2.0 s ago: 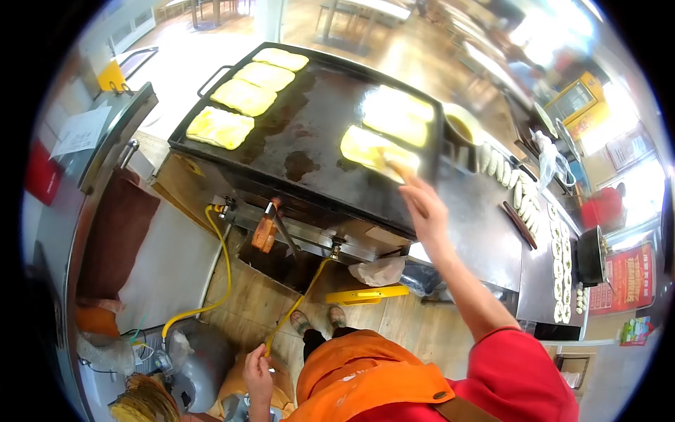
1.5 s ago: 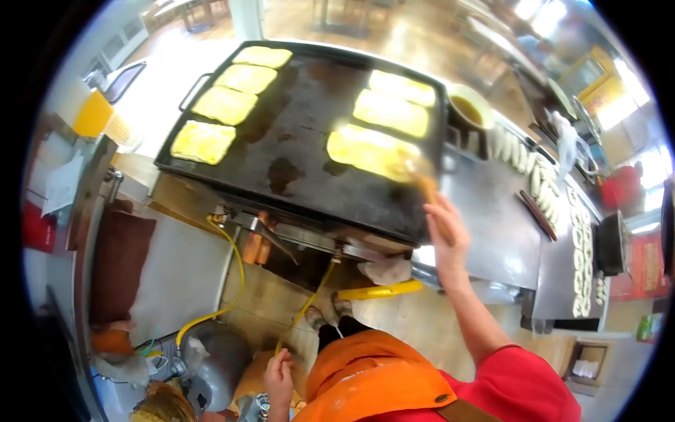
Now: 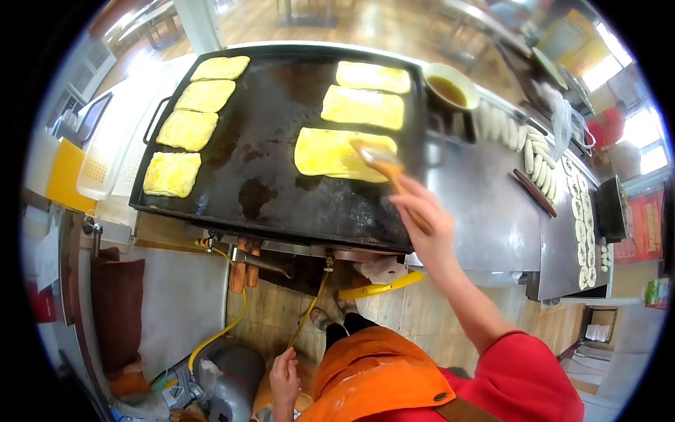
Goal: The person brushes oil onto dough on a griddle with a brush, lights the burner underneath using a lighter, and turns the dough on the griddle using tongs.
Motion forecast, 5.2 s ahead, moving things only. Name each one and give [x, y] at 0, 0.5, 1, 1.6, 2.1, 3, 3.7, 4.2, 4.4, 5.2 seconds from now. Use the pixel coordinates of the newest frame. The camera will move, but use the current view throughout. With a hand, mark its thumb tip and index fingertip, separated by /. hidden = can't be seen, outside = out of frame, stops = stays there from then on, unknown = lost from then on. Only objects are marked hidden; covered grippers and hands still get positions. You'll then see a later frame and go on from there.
wooden-handled oil brush: [392, 174] [453, 128] [456, 140] [452, 134] stops
metal tongs: [256, 262] [256, 262] [256, 262] [258, 261] [277, 316] [341, 331] [378, 314] [402, 323] [460, 238] [496, 216]
black wire rack with wooden handle: [253, 266] [253, 266] [253, 266] [253, 266] [253, 266] [258, 270] [262, 327] [277, 401] [276, 408] [408, 161]
left hand: [291, 362]/[292, 351] [290, 360]/[291, 350] [300, 352]/[301, 341] [263, 266]/[268, 264] [306, 350]/[300, 338] [259, 323]/[256, 321] outside outside outside [420, 315]/[420, 329]
right hand: [402, 207]/[397, 196] [460, 150]/[461, 139] [463, 162]/[462, 138] [361, 332]/[352, 329] [320, 314]/[302, 339] [379, 350]/[371, 332] [418, 338]/[412, 317] [452, 323]/[443, 304] [484, 295]/[488, 274] [514, 276]/[527, 258]

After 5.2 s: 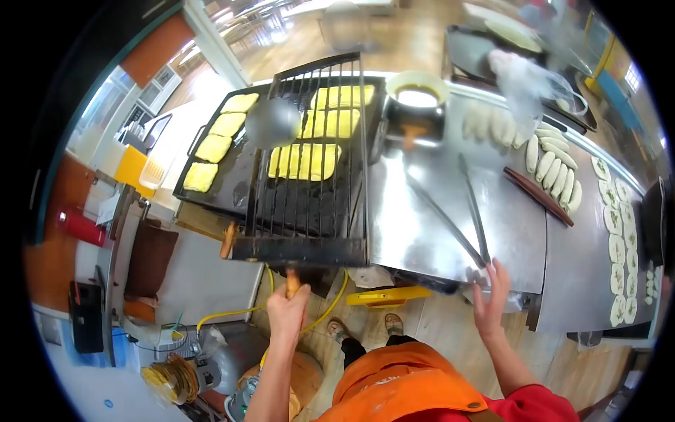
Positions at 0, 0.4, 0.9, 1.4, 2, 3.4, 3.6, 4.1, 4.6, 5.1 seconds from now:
black wire rack with wooden handle: [311, 158] [332, 144] [317, 152] [274, 217] stops
long purple lighter: hidden hidden hidden hidden [275, 258] [273, 305] [284, 310] [281, 305] [262, 302] [252, 300]
left hand: [306, 287]/[302, 299] [326, 240]/[321, 252] [326, 231]/[323, 244] [300, 350]/[300, 344] [299, 373]/[299, 369] [289, 327]/[279, 319] [300, 334]/[288, 326] [290, 351]/[281, 338] [269, 347]/[257, 335] [256, 350]/[248, 338]
right hand: [477, 289]/[490, 266] [474, 324]/[481, 306] [443, 325]/[443, 307] [337, 337]/[332, 332] [305, 309]/[305, 304] [296, 337]/[299, 329] [313, 350]/[315, 337] [271, 314]/[271, 321] [252, 305]/[255, 316] [245, 303]/[248, 316]

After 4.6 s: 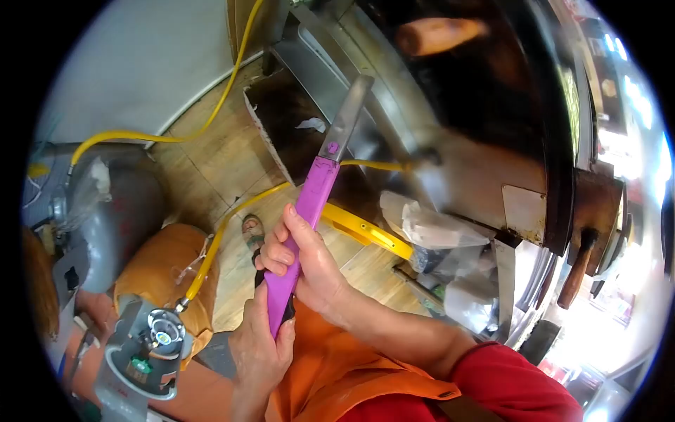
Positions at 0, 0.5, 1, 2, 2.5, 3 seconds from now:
long purple lighter: [312, 200] [352, 214] [316, 173] [275, 154] [312, 117] [382, 75]
left hand: [289, 321]/[262, 282] [310, 360]/[277, 320] [261, 301]/[235, 252] [199, 283]/[175, 231] [227, 203]/[227, 152] [292, 133]/[302, 91]
right hand: [293, 203]/[284, 235] [334, 220]/[319, 264] [319, 149]/[299, 196] [264, 142]/[216, 160] [390, 196]/[356, 185] [422, 187]/[391, 170]

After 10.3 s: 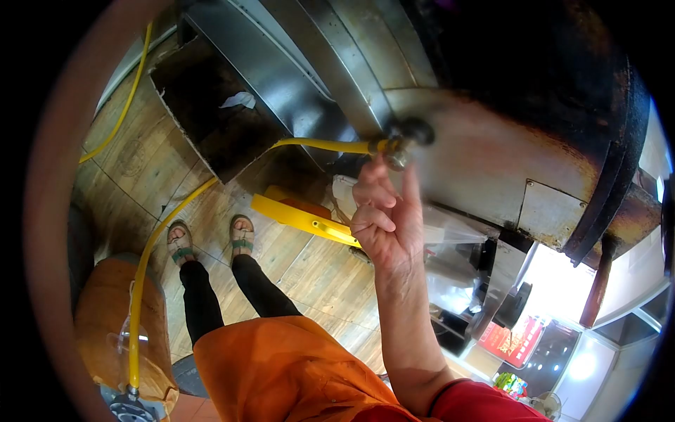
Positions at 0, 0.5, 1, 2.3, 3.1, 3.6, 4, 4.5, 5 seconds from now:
black wire rack with wooden handle: [633, 216] [633, 216] [633, 216] [633, 216] [633, 216] [633, 216] [608, 141] [597, 114] [547, 25]
long purple lighter: hidden [138, 51] [199, 192] [281, 54] hidden hidden hidden hidden hidden
left hand: [359, 42]/outside [92, 283]/[66, 172] [211, 312]/[180, 285] [264, 234]/[259, 220] [278, 362]/[272, 338] [602, 333]/[592, 297] [596, 275]/[591, 274] [612, 289]/[613, 297] outside
right hand: [413, 163]/[384, 153] [410, 159]/[393, 162] [411, 153]/[393, 161] [412, 165]/[385, 152] [387, 256]/[355, 252] [501, 325]/[498, 317] [541, 268]/[540, 265] [542, 271]/[541, 270] [540, 267]/[536, 265]

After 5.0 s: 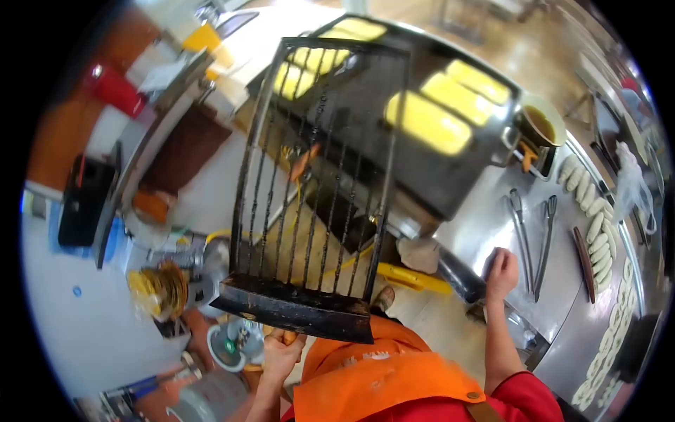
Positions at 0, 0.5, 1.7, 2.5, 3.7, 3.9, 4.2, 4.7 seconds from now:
metal tongs: [534, 245] [534, 245] [534, 245] [534, 245] [512, 217] stops
black wire rack with wooden handle: [320, 179] [240, 275] [306, 277] [305, 246] [305, 237] stops
left hand: [304, 331]/[301, 335] [282, 387]/[281, 391] [320, 380]/[316, 383] [288, 352]/[284, 353] [264, 325]/[258, 326] [265, 326]/[260, 326] [268, 327]/[262, 328] [262, 332]/[257, 331]
right hand: [503, 252]/[500, 252] [499, 249]/[501, 246] [497, 251]/[496, 250] [504, 260]/[505, 255] [502, 254]/[526, 242] [503, 249]/[526, 237] stops

